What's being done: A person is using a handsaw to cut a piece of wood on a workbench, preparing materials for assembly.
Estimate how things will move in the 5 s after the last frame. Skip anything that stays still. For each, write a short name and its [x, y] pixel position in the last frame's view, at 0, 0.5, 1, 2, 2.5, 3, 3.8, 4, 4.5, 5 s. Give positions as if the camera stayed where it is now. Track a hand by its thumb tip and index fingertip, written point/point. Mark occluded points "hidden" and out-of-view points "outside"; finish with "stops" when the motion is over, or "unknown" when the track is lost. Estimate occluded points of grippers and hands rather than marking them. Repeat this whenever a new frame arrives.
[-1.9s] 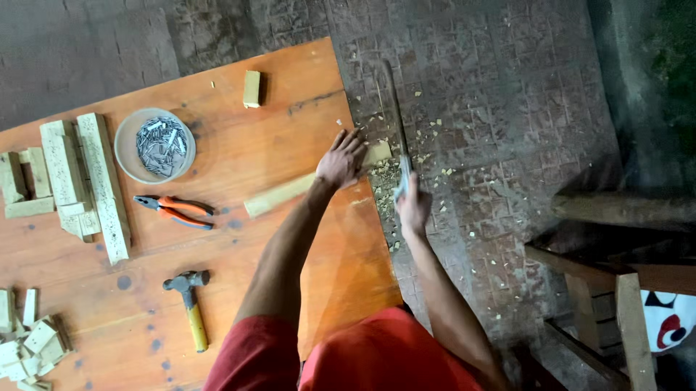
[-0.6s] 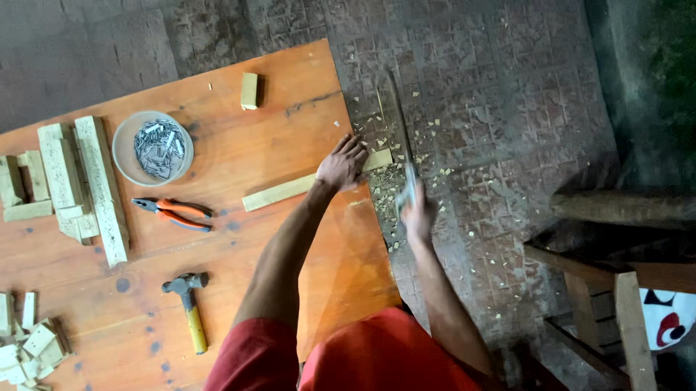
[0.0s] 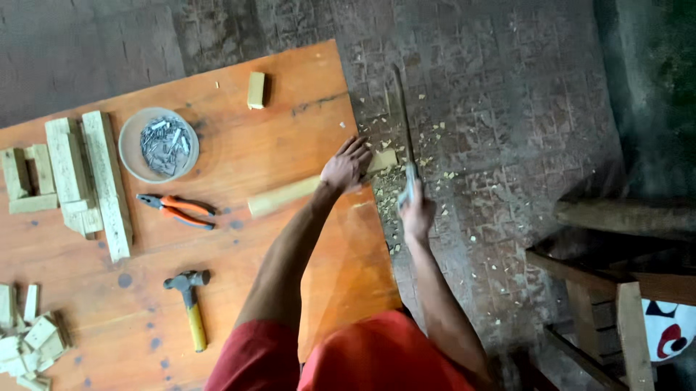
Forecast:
metal hacksaw with yellow-green blade: [409, 141] [417, 181] [418, 167] [409, 133] [410, 139] [422, 165] [409, 136] [423, 160] [418, 136] [422, 170]
left hand: [372, 179]/[370, 154] [372, 170]/[370, 151] [364, 174]/[371, 155] [367, 175]/[374, 152] [371, 173]/[372, 154] [374, 174]/[371, 154] [364, 163]/[372, 146] [371, 179]/[378, 153] [372, 175]/[378, 151] [377, 176]/[376, 154]
right hand: [414, 175]/[402, 200] [432, 222]/[424, 258] [427, 200]/[414, 230] [416, 158]/[404, 187] [418, 168]/[402, 195] [434, 198]/[420, 230] [419, 167]/[409, 200] [433, 199]/[417, 229] [425, 162]/[410, 190] [431, 204]/[418, 235]

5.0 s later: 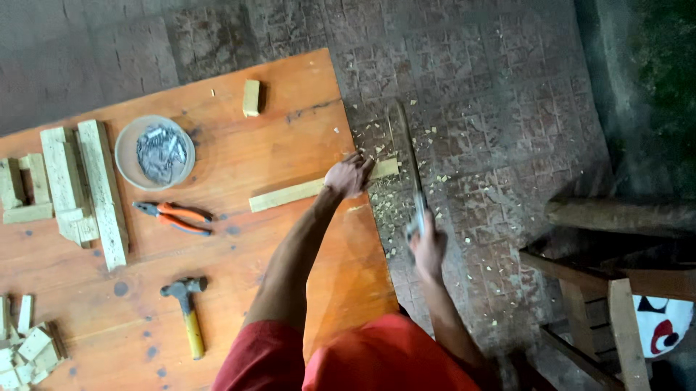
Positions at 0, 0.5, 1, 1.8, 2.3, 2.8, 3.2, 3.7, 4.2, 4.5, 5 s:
metal hacksaw with yellow-green blade: [415, 174] [422, 199] [419, 179] [426, 204] [409, 146] [428, 208] [417, 196] [406, 190] [409, 184] [432, 177] [424, 181]
long narrow wooden strip: [323, 186] [323, 185] [323, 187] [325, 188] [327, 188] [321, 190] [311, 195] [311, 193] [311, 195] stops
left hand: [371, 181]/[370, 159] [370, 181]/[369, 160] [369, 177]/[370, 153] [378, 179]/[373, 160] [375, 181]/[375, 161] [374, 185]/[369, 165] [360, 188]/[351, 160] [346, 189]/[333, 178] [347, 188]/[331, 181] [348, 172]/[344, 167] [359, 170]/[356, 170]
right hand: [425, 206]/[413, 237] [437, 238]/[425, 277] [433, 206]/[420, 245] [443, 253]/[424, 274] [416, 174]/[406, 202] [450, 247]/[441, 287] [438, 240]/[432, 279] [423, 224]/[416, 259] [434, 226]/[422, 253] [470, 224]/[457, 256] [457, 238]/[447, 268]

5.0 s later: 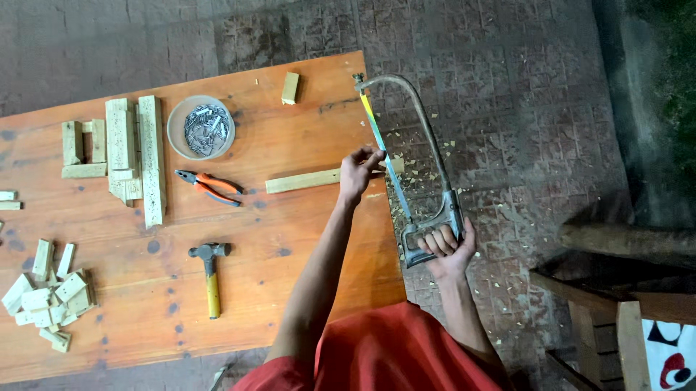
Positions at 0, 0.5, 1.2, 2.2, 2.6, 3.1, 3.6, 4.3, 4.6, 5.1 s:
metal hacksaw with yellow-green blade: [440, 166] [434, 166] [435, 156] [429, 163] [429, 170] [433, 165] [431, 169] [422, 176] [423, 178] [431, 177]
left hand: [383, 151]/[380, 153] [373, 152]/[375, 154] [394, 189]/[394, 194] [388, 191]/[387, 195] [351, 157]/[352, 165] [385, 189]/[387, 193] [378, 171]/[382, 179] [344, 134]/[352, 141] [350, 142]/[353, 150] [359, 148]/[367, 154]
right hand: [467, 220]/[455, 247] [461, 220]/[450, 246] [460, 215]/[448, 242] [453, 223]/[441, 251] [456, 231]/[445, 259] [456, 227]/[443, 255] [452, 232]/[440, 260] [452, 238]/[440, 269] [454, 238]/[442, 269] [462, 241]/[448, 271]

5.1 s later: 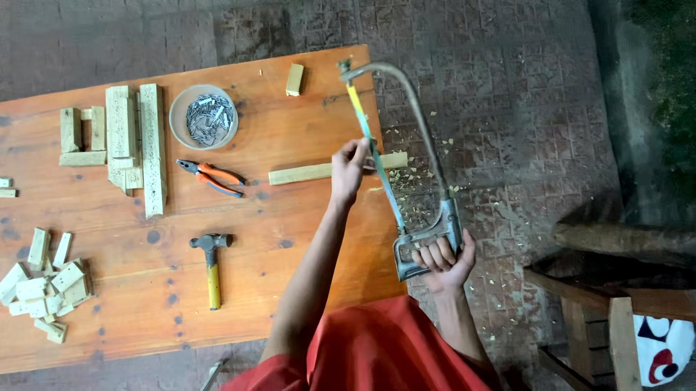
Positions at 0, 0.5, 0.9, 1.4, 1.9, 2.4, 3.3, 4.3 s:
metal hacksaw with yellow-green blade: [437, 169] [433, 171] [440, 169] [439, 169] [422, 169] [433, 162] [424, 152] [422, 160]
left hand: [366, 139]/[374, 145] [363, 137]/[375, 144] [359, 128]/[367, 127] [364, 133]/[364, 145] [346, 136]/[346, 141] [362, 132]/[363, 137] [349, 132]/[339, 125] [369, 147]/[365, 145]
right hand: [467, 233]/[453, 262] [463, 233]/[454, 263] [463, 233]/[454, 263] [471, 235]/[456, 265] [452, 232]/[440, 262] [458, 226]/[444, 256] [448, 215]/[436, 244] [447, 219]/[435, 247]

